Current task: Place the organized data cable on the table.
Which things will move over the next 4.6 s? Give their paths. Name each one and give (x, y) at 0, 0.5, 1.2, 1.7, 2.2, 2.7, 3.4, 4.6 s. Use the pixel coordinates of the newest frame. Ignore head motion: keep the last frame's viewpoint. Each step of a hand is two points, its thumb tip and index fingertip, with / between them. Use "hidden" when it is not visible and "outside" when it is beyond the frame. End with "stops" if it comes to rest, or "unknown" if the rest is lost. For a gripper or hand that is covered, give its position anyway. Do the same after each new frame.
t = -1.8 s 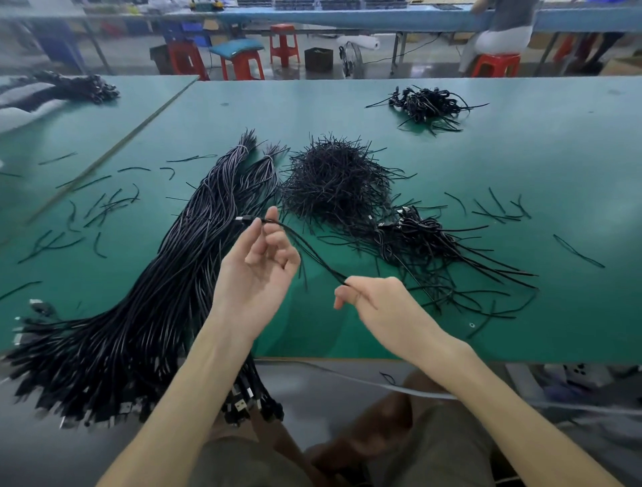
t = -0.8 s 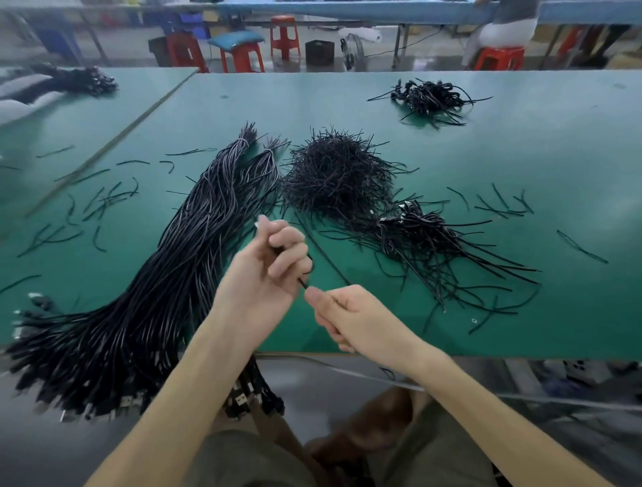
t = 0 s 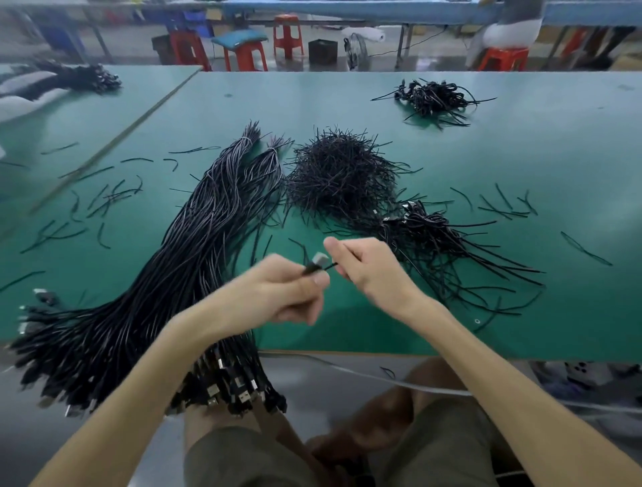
black USB data cable: (317, 269) (287, 244) (311, 265) (318, 278) (314, 288) (258, 246) (268, 249) (271, 250)
left hand: (325, 275)/(308, 318) (266, 208)/(280, 218) (320, 268)/(335, 278) (323, 276)/(323, 273) (329, 291)/(316, 296) (250, 243)/(262, 268) (262, 247)/(275, 269) (265, 252)/(279, 268)
right hand: (327, 238)/(351, 274) (301, 261)/(310, 290) (325, 289)/(307, 258) (305, 304)/(313, 279) (344, 290)/(333, 297) (302, 262)/(311, 235) (324, 270)/(339, 265) (345, 264)/(351, 265)

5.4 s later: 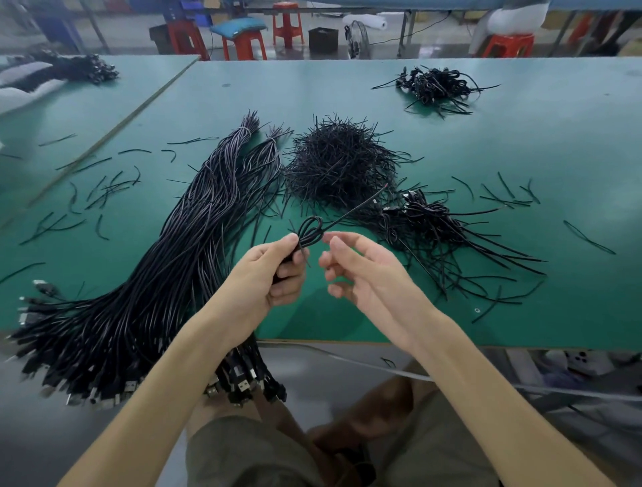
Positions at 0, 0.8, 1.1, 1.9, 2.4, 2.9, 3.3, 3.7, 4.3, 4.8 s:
black USB data cable: (301, 242) (319, 268) (332, 262) (318, 270) (320, 256) (323, 262) (317, 276) (307, 291) (418, 203) (421, 205)
black twist tie: (307, 243) (327, 268) (332, 264) (326, 267) (324, 252) (331, 264) (326, 270) (322, 279) hidden hidden
left hand: (297, 237)/(299, 265) (312, 264)/(309, 292) (325, 265)/(337, 266) (310, 284)/(341, 248) (317, 241)/(319, 260) (328, 277)/(336, 259) (328, 251)/(302, 287) (323, 261)/(312, 294) (258, 260)/(237, 268) (309, 267)/(302, 285)
right hand: (328, 248)/(320, 239) (339, 275)/(345, 277) (335, 266)/(339, 275) (331, 261)/(326, 276) (332, 250)/(344, 262) (337, 271)/(347, 279) (339, 259)/(346, 273) (327, 284)/(329, 266) (409, 214)/(430, 201) (351, 267)/(348, 213)

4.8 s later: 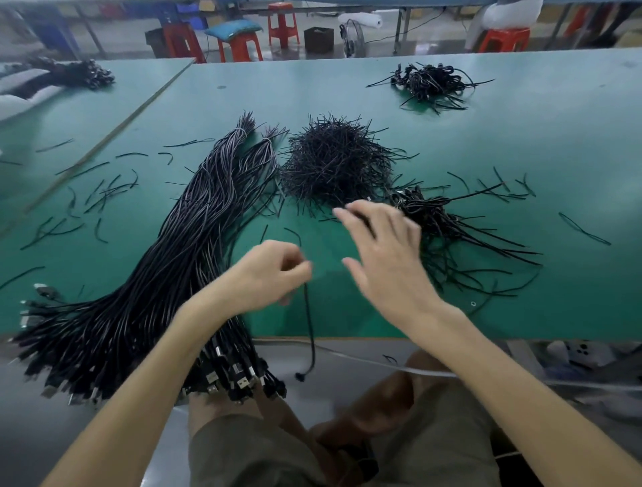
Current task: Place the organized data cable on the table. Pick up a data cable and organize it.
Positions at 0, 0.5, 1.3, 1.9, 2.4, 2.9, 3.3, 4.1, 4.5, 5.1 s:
black USB data cable: (305, 286) (349, 261) (328, 213) (301, 275) (291, 289) (330, 256) (290, 256) (304, 254) (320, 287) (299, 261)
left hand: (305, 265)/(298, 284) (263, 224)/(279, 191) (216, 195)/(236, 179) (223, 189)/(234, 202) (228, 214)/(226, 262) (340, 293)/(348, 319) (274, 201)/(329, 200) (248, 201)/(280, 219) (325, 281)/(312, 342) (260, 209)/(267, 236)
right hand: (347, 264)/(342, 211) (379, 255)/(366, 256) (410, 242)/(390, 245) (333, 294)/(325, 295) (350, 281)/(375, 315) (360, 225)/(373, 277) (300, 266)/(322, 308) (308, 260)/(344, 290) (343, 208)/(378, 249) (291, 276)/(310, 292)

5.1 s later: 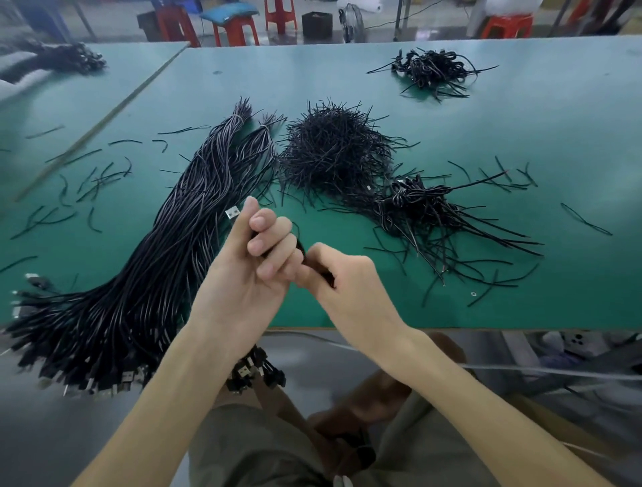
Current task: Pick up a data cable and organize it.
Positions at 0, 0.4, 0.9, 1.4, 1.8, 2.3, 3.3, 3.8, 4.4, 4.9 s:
black USB data cable: (297, 251) (290, 267) (297, 272) (298, 258) (305, 259) (304, 274) (308, 249) (281, 231) (283, 234) (293, 237)
black twist tie: hidden hidden hidden hidden hidden hidden hidden hidden (301, 216) (298, 249)
left hand: (257, 197)/(264, 225) (306, 235)/(321, 270) (318, 288)/(350, 269) (314, 269)/(327, 284) (316, 284)/(324, 280) (321, 281)/(299, 269) (304, 246)/(300, 275) (277, 234)/(287, 258) (282, 235)/(292, 257) (289, 239)/(294, 263)
right hand: (289, 267)/(308, 283) (298, 294)/(290, 238) (294, 312)/(297, 256) (297, 285)/(302, 245) (302, 266)/(303, 234) (338, 273)/(324, 264) (316, 246)/(321, 237) (316, 161)/(332, 185) (307, 220)/(318, 232) (301, 250)/(313, 262)

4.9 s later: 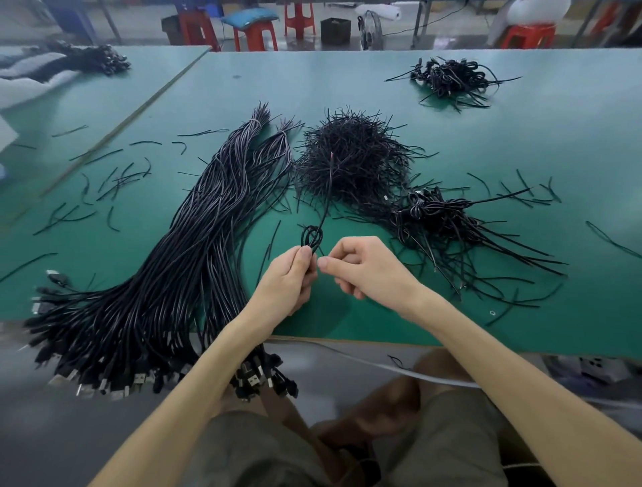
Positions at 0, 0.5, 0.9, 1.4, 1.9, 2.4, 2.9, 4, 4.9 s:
black USB data cable: (310, 246) (316, 252) (319, 255) (320, 258) (316, 257) (322, 259) (313, 260) (330, 239) (330, 250)
black twist tie: (315, 258) (317, 265) (317, 264) (316, 265) (319, 262) (323, 256) (321, 253) (338, 239) (338, 243)
left hand: (306, 247)/(311, 272) (311, 246)/(315, 277) (314, 248)/(311, 278) (315, 251)/(327, 276) (310, 245)/(312, 279) (317, 251)/(329, 272) (330, 275)/(331, 231) (331, 248)/(347, 233) (314, 266)/(342, 216)
right hand: (318, 259)/(330, 271) (318, 274)/(325, 281) (320, 273)/(329, 241) (314, 280)/(307, 246) (322, 264)/(323, 264) (329, 252)/(341, 264) (327, 249)/(333, 269) (347, 237)/(345, 259) (349, 235)/(346, 260)

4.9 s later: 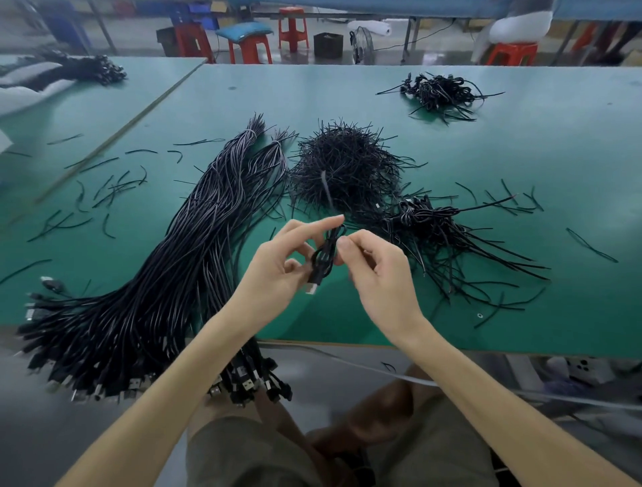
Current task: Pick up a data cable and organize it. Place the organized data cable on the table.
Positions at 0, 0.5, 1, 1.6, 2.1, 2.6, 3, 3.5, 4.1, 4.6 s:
black USB data cable: (324, 255) (334, 222) (340, 253) (413, 202) (416, 209) stops
black USB data cable: hidden hidden hidden hidden (245, 222) (351, 241) (346, 236) (341, 274) (333, 245) (339, 259)
black twist tie: (332, 248) (333, 232) hidden hidden hidden hidden hidden hidden hidden hidden
left hand: (308, 270)/(336, 222) (324, 212)/(321, 254) (337, 228)/(319, 267) (279, 206)/(264, 204) (248, 231)/(240, 243) (324, 245)/(325, 263) (276, 185)/(297, 191) (268, 170)/(269, 229) (327, 219)/(370, 227) (330, 248)/(309, 297)
right hand: (343, 240)/(339, 264) (339, 233)/(333, 256) (345, 255)/(360, 267) (414, 201)/(421, 197) (372, 252)/(379, 228) (403, 248)/(380, 245) (390, 284)/(394, 302) (371, 291)/(392, 318) (341, 249)/(348, 287) (356, 245)/(377, 260)

